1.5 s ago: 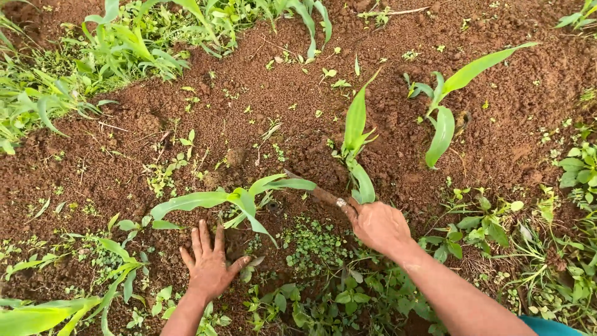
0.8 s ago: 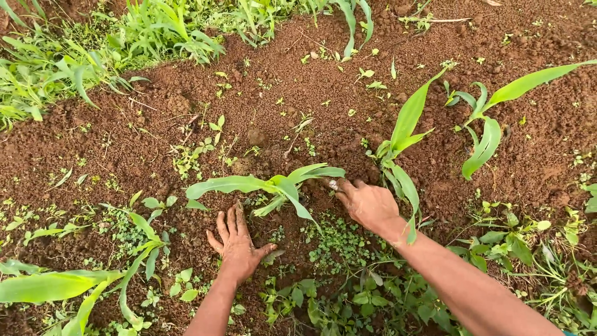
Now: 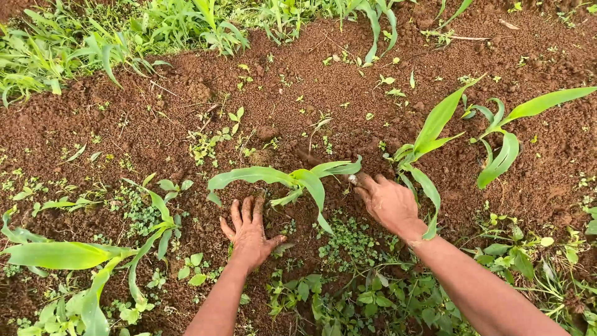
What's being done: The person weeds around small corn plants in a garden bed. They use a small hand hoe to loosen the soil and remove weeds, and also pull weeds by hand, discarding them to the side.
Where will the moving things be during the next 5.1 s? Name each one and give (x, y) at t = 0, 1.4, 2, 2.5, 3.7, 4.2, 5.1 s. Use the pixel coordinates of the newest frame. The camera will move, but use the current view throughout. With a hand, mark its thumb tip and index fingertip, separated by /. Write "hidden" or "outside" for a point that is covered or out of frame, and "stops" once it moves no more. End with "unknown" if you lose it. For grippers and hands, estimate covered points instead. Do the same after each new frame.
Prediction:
small hand hoe with rusty blade: (338, 172) (290, 253) (293, 246) hidden (485, 194) (452, 198) (452, 193)
left hand: (286, 234)/(259, 199) (273, 254)/(271, 269) (291, 246)/(289, 241) (273, 215)/(269, 200) (319, 164)/(299, 135) (312, 160)/(309, 138) (314, 148)/(311, 121)
right hand: (357, 189)/(362, 182) (315, 282)/(310, 277) (293, 268)/(291, 259) (274, 249)/(285, 221) (480, 246)/(463, 242) (461, 241)/(450, 239) (465, 234)/(454, 245)

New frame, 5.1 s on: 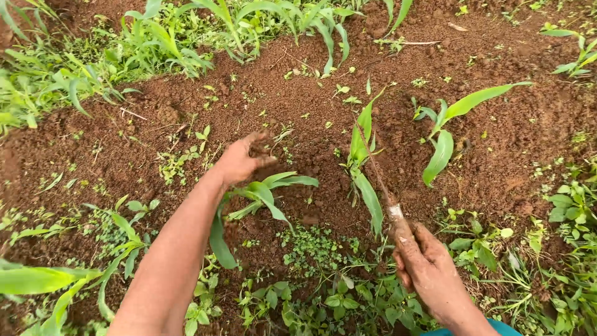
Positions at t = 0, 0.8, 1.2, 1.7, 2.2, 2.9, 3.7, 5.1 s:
small hand hoe with rusty blade: (387, 194) (343, 228) (335, 238) (335, 244) (335, 242) (333, 245) (333, 250) (308, 290)
clump of round-leaved weeds: (201, 303) (201, 303) (201, 303) (201, 303) (201, 303) (201, 303) (206, 301) (205, 316)
left hand: (263, 161)/(262, 135) (160, 257)/(155, 269) (151, 272)/(151, 264) (169, 279)/(160, 273) (162, 305)/(157, 310) (195, 304)/(183, 280) (200, 270)/(207, 254) (214, 330)/(215, 323)
right hand: (399, 233)/(392, 244) (362, 263)/(364, 251) (352, 275)/(364, 249) (355, 281)/(368, 253) (355, 281)/(363, 255) (351, 278)/(348, 263) (350, 283)/(350, 265) (338, 309)/(336, 285)

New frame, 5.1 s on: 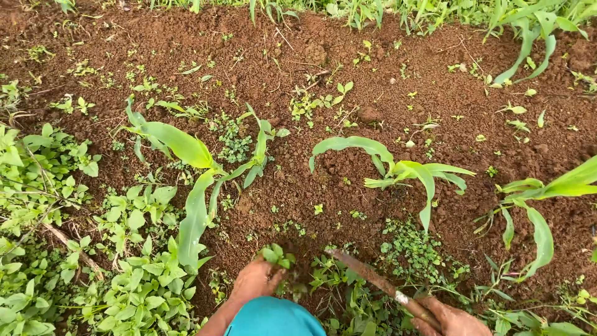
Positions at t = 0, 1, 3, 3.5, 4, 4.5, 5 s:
handful of small pale weeds: (323, 101) (323, 101) (300, 101) (301, 103) (302, 101) (292, 97) (237, 149)
left hand: (277, 273)/(278, 267) (275, 243)/(235, 240) unknown
right hand: (415, 320)/(415, 296) (286, 142)/(270, 135) (302, 101)/(309, 93) (310, 99)/(312, 101) (318, 104)/(317, 94) (303, 101)/(302, 104) (246, 150)/(232, 138)

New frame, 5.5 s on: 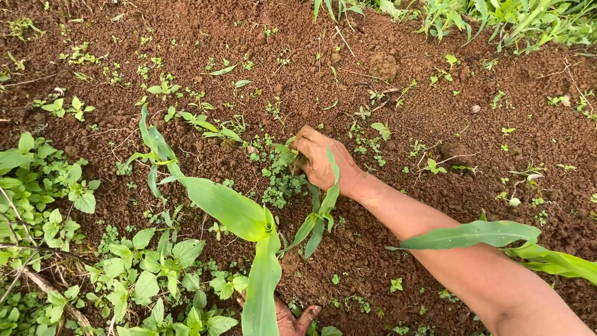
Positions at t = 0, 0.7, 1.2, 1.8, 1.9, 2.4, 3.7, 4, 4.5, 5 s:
handful of small pale weeds: (289, 155) (289, 174) (272, 168) (301, 127) (292, 147) (266, 157) (362, 302) (381, 292) (381, 277) (381, 261)
right hand: (305, 159)/(293, 149) (299, 185)/(302, 179) (283, 169)/(282, 153) (307, 134)/(299, 126) (295, 146)/(291, 137) (279, 164)/(291, 157) (374, 309)/(364, 293) (394, 266)/(379, 239) (386, 246)/(387, 220) (392, 256)/(385, 225)

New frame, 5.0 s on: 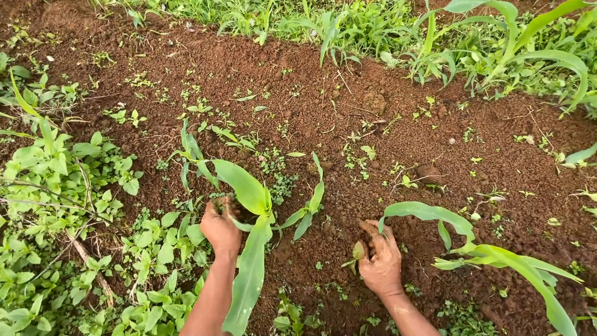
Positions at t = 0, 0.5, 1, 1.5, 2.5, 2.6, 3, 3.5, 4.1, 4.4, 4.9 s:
bunch of broadleaf weeds: (184, 235) (180, 223) (177, 225) (159, 222) (138, 274) (139, 272) (146, 282) (158, 283) (148, 298) (194, 322) hidden
left hand: (219, 206)/(225, 200) (196, 245)/(191, 246) (195, 234)/(181, 235) (167, 227)/(174, 228) (153, 266)/(153, 280) (157, 256)/(155, 277) (154, 285)/(149, 283) (176, 295)/(167, 289) (136, 299)/(138, 296) (194, 335)/(190, 332) (225, 265)/(227, 260)

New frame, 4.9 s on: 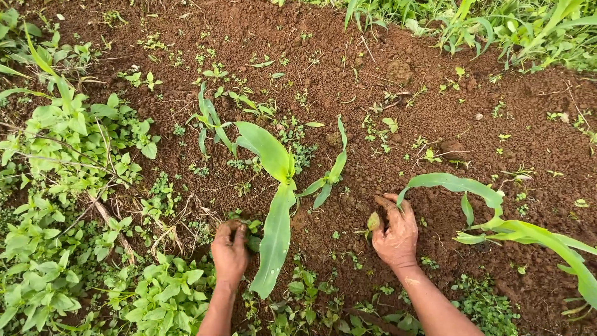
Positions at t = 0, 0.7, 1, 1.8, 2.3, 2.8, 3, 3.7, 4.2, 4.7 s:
tuft of small green weeds: (248, 230) (228, 247) (223, 257) hidden hidden hidden hidden hidden hidden hidden
left hand: (242, 231)/(243, 226) (244, 266)/(250, 271) (266, 239)/(263, 232) (280, 222)/(273, 220) (223, 245)/(211, 225) (227, 240)/(231, 237) (240, 239)/(242, 236) (294, 266)/(294, 271) (297, 172)/(301, 156) (283, 132)/(285, 129)

